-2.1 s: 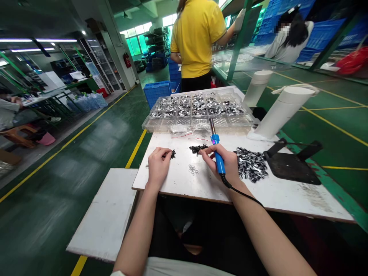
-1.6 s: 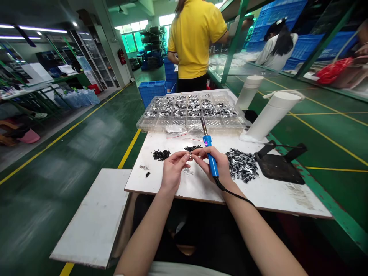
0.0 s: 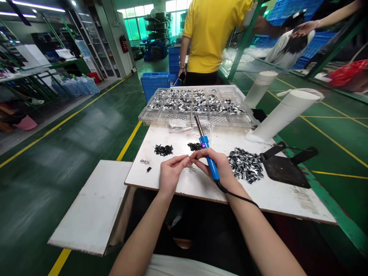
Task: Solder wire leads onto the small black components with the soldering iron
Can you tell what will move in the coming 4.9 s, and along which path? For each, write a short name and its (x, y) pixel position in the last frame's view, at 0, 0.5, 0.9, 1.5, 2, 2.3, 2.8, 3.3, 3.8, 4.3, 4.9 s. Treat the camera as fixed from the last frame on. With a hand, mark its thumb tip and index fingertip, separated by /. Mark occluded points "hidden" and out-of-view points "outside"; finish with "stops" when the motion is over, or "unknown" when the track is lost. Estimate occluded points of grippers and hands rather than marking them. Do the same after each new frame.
right hand: (194, 161)/(196, 159) (192, 160)/(197, 157) (193, 159)/(202, 158) stops

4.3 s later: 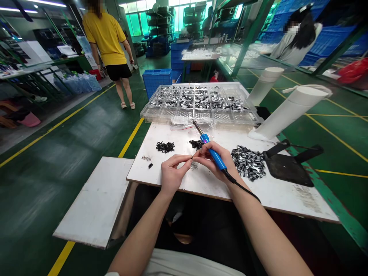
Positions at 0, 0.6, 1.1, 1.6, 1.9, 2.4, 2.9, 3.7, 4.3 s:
blue soldering iron: (210, 148) (211, 147) (208, 150) (197, 159) (196, 160) (217, 145) (203, 147) (204, 148) (213, 146)
small silver and black component: (191, 158) (191, 156) (181, 151) (178, 150) (178, 149) (179, 150) (182, 154) (184, 154) (188, 153)
tiny black pin piece: (193, 158) (193, 156) (193, 160) (186, 170) stops
left hand: (193, 160)/(194, 156) (194, 159)/(192, 155) (184, 153)/(179, 148) (173, 149)/(174, 148) (171, 149)/(175, 148) (175, 150)/(176, 148) (180, 152)/(179, 149) (182, 153)/(181, 150) (191, 157)/(187, 151)
right hand: (194, 160)/(202, 154) (194, 158)/(203, 154) (194, 162)/(199, 158) (192, 170)/(193, 170) (191, 170)/(193, 170) (207, 151)/(206, 153) (203, 155)/(198, 156) (202, 155)/(199, 158) (196, 153)/(206, 153)

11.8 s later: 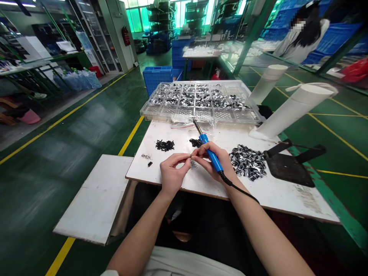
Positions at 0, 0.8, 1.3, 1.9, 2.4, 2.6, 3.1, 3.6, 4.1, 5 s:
blue soldering iron: (209, 148) (287, 185) (329, 196) (320, 186) (304, 181) (299, 184) stops
small silver and black component: (190, 156) (188, 157) (193, 161) (194, 162) (194, 163) (191, 160) (179, 184) (184, 183) (183, 173) (181, 167)
tiny black pin piece: (191, 156) (189, 158) (194, 161) (195, 162) (196, 163) (192, 160) (180, 184) (185, 183) (191, 179) (185, 167)
left hand: (192, 159)/(192, 156) (190, 159)/(188, 157) (194, 162)/(192, 159) (195, 164)/(195, 161) (195, 164)/(195, 162) (191, 162)/(191, 161) (179, 186)/(180, 185) (182, 186)/(186, 184) (182, 176)/(188, 174) (183, 171)/(183, 166)
right hand: (192, 158)/(202, 156) (331, 209)/(282, 181) outside/(332, 188) (329, 180)/(309, 179) (320, 180)/(309, 192) (270, 179)/(262, 191) (182, 188)/(179, 185) (185, 185)/(183, 186) (194, 177)/(194, 181) (188, 172)/(182, 171)

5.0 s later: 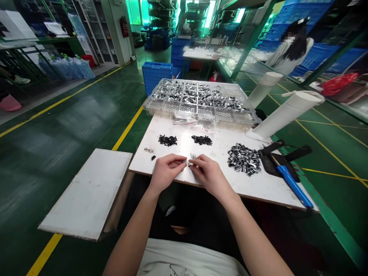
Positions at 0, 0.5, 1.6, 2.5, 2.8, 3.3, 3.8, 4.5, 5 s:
small silver and black component: (186, 161) (187, 161) (189, 163) (195, 164) stops
tiny black pin piece: (189, 161) hidden (194, 164) (197, 165) (197, 164) stops
left hand: (189, 164)/(188, 160) (189, 164)/(189, 159) (191, 167)/(190, 162) (198, 168)/(196, 164) (197, 167)/(195, 163) (198, 167)/(196, 163) (194, 165)/(198, 164) stops
right hand: (192, 166)/(186, 165) (192, 165)/(191, 169) (196, 166)/(195, 164) (197, 167)/(198, 163) (197, 165)/(197, 163) (197, 164)/(199, 164) (195, 164)/(195, 163) (194, 166)/(193, 166) (194, 165)/(194, 167)

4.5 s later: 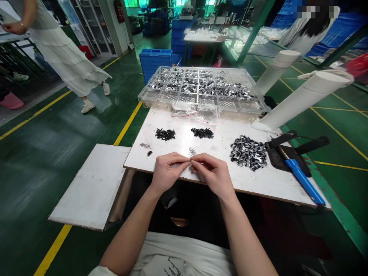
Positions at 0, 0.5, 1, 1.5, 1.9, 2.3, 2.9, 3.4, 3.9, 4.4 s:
small silver and black component: (190, 160) (190, 159) (185, 153) (185, 153) (185, 153) (186, 153) (186, 153) (189, 156) stops
tiny black pin piece: hidden hidden hidden hidden (201, 138) (202, 139) (203, 140) (194, 156) (192, 157) (191, 157)
left hand: (190, 163)/(194, 161) (190, 161)/(194, 159) (186, 156)/(187, 153) (185, 157)/(187, 154) (186, 157)/(188, 154) (186, 157)/(188, 155) (188, 157)/(188, 154) (191, 160)/(188, 156) stops
right hand: (190, 162)/(190, 162) (191, 161)/(191, 162) (193, 166)/(193, 170) (205, 141)/(200, 141) (203, 140)/(198, 139) (203, 141)/(199, 141) (205, 143)/(202, 146) (193, 155)/(193, 156) (192, 156)/(191, 158) (191, 157)/(190, 159)

